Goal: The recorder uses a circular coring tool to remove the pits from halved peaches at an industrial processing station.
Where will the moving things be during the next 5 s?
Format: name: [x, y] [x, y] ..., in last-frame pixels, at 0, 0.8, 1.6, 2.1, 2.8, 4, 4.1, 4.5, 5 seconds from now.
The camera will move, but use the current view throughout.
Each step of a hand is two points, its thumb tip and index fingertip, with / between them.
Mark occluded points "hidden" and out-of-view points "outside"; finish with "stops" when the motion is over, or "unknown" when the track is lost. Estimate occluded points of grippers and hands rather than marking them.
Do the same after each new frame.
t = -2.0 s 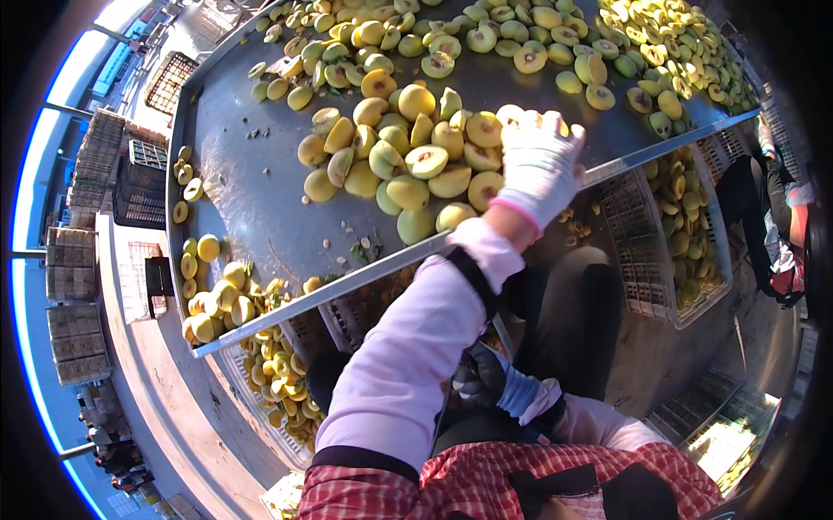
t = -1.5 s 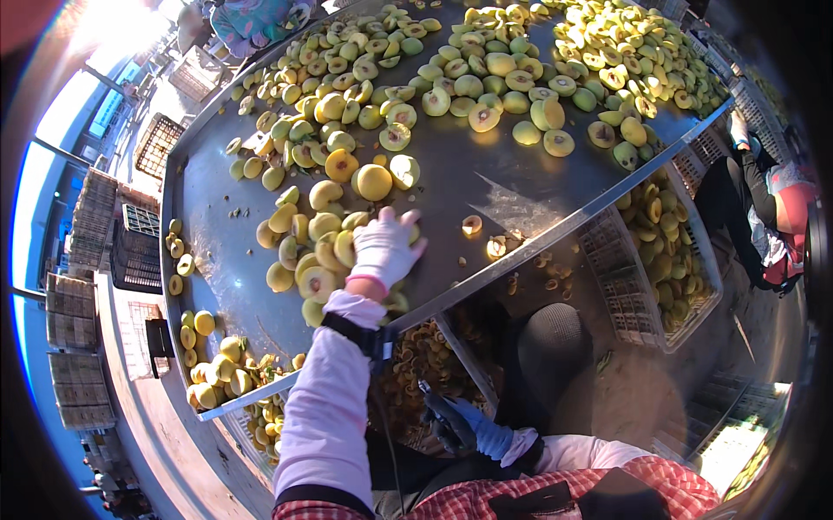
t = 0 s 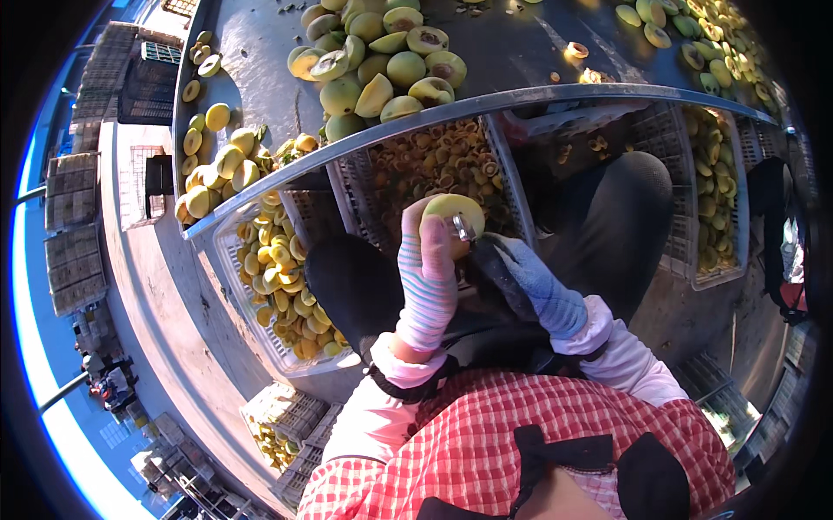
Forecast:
ring-bladed coring tool: [466, 234] [466, 243] [472, 250] [467, 222] [451, 203] [463, 209] [471, 205] [465, 184] [447, 229]
yellow peach half: [453, 220] [447, 228] [398, 241] hidden hidden hidden hidden hidden hidden
yellow-green peach half: [401, 109] [401, 109] [401, 109] [416, 132] [439, 168] hidden hidden hidden hidden
green peach half: [345, 127] [345, 127] [345, 127] [345, 127] [345, 127] hidden hidden [385, 138] [426, 200]
left hand: [429, 213]/[443, 197] [436, 208]/[443, 201] [355, 227]/[388, 221] [447, 102]/[422, 73] [418, 153]/[429, 154] [367, 128]/[324, 131] [366, 128]/[323, 122] [368, 134]/[378, 116] [411, 182]/[429, 174]
right hand: [480, 257]/[473, 241] [471, 262]/[468, 238] [489, 231]/[486, 280] [475, 219]/[461, 245] [456, 219]/[456, 194] [474, 203]/[460, 236] [481, 195]/[467, 227] [477, 183]/[457, 220] [444, 237]/[439, 225]

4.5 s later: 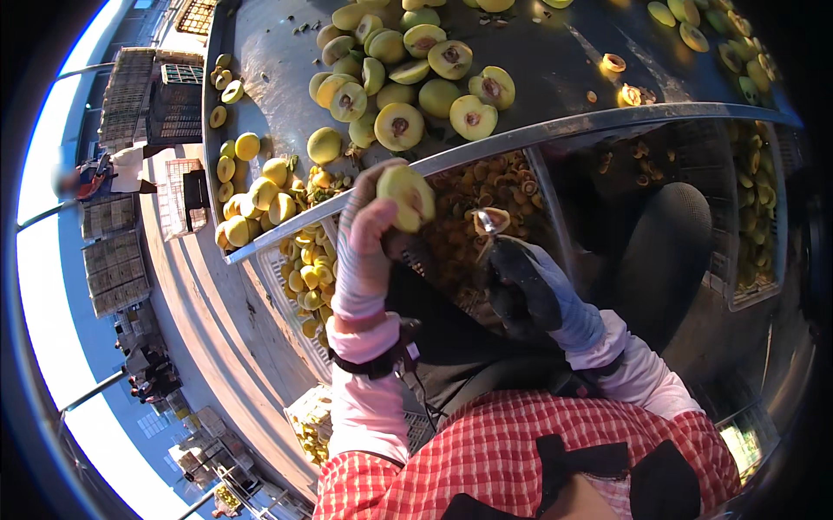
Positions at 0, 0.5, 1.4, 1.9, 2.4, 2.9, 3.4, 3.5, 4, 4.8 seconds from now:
ring-bladed coring tool: [492, 235] [476, 279] [507, 249] [517, 286] [500, 293] [504, 304] [495, 298] [491, 304] [489, 313] [489, 335]
green peach half: [405, 198] [450, 266] [488, 271] [461, 276] [477, 283] [487, 299] [483, 286] [479, 295] [484, 298] [490, 305]
left hand: [387, 192]/[399, 160] [435, 243]/[455, 228] [497, 249]/[478, 230] [433, 264]/[459, 239] [436, 277]/[463, 243] [458, 284]/[470, 254] [494, 271]/[485, 256] [491, 280]/[478, 260] [475, 275]/[487, 274] [482, 282]/[498, 290]
right hand: [505, 236]/[485, 272] [472, 288]/[469, 273] [499, 273]/[509, 260] [497, 322]/[502, 298] [499, 316]/[506, 288] [499, 325]/[501, 294] [501, 299]/[502, 339] [495, 304]/[501, 346] [498, 313]/[498, 354] [497, 316]/[503, 355]

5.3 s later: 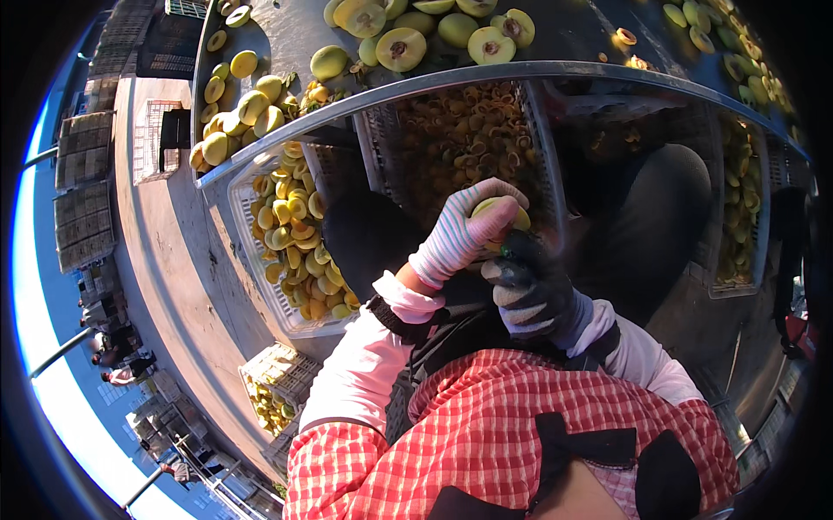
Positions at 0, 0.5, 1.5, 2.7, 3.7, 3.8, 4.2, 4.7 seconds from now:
ring-bladed coring tool: [506, 250] [521, 213] [513, 167] [497, 206] [498, 133] [492, 139] [492, 186] [488, 207]
yellow-green peach half: [329, 62] [329, 62] [369, 63] [300, 200] hidden hidden hidden hidden
large yellow peach half: [401, 49] [401, 49] [401, 49] [401, 49] [461, 153] [454, 157] [470, 166] [486, 185]
left hand: [520, 201]/[522, 205] [490, 173]/[513, 182] [362, 59]/[367, 49] [309, 189]/[295, 187] [442, 140]/[435, 132] [439, 136]/[441, 129] [443, 150]/[453, 138] [483, 150]/[494, 155]
right hand: [512, 233]/[520, 269] [532, 215]/[534, 253] [525, 170]/[501, 184] [511, 196]/[508, 227] [484, 161]/[478, 135] [486, 168]/[482, 143] [497, 205]/[504, 184] [488, 232]/[471, 214]

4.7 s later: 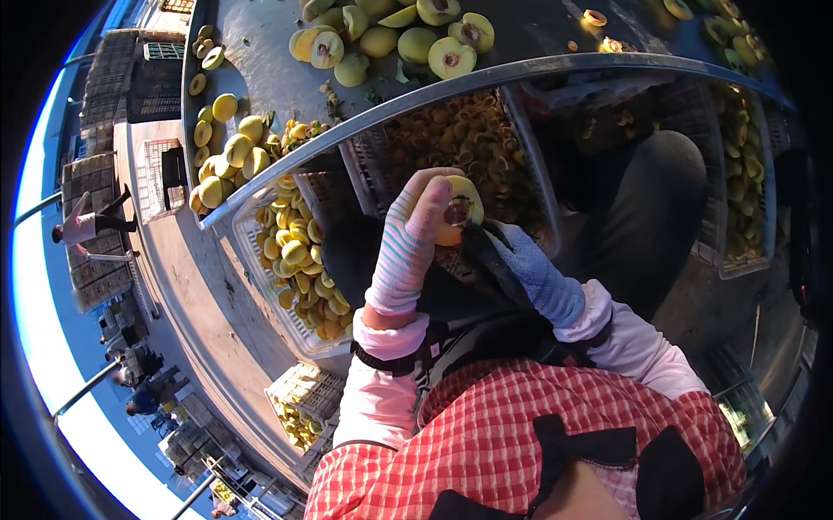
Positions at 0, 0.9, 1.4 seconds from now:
ring-bladed coring tool: [469, 224] [477, 226] [482, 189]
large yellow peach half: [454, 209] [301, 244] hidden
left hand: [447, 174]/[463, 173] [297, 227]/[289, 225] [390, 67]/[357, 65]
right hand: [470, 250]/[454, 232] [489, 214]/[484, 254] [495, 195]/[478, 224]

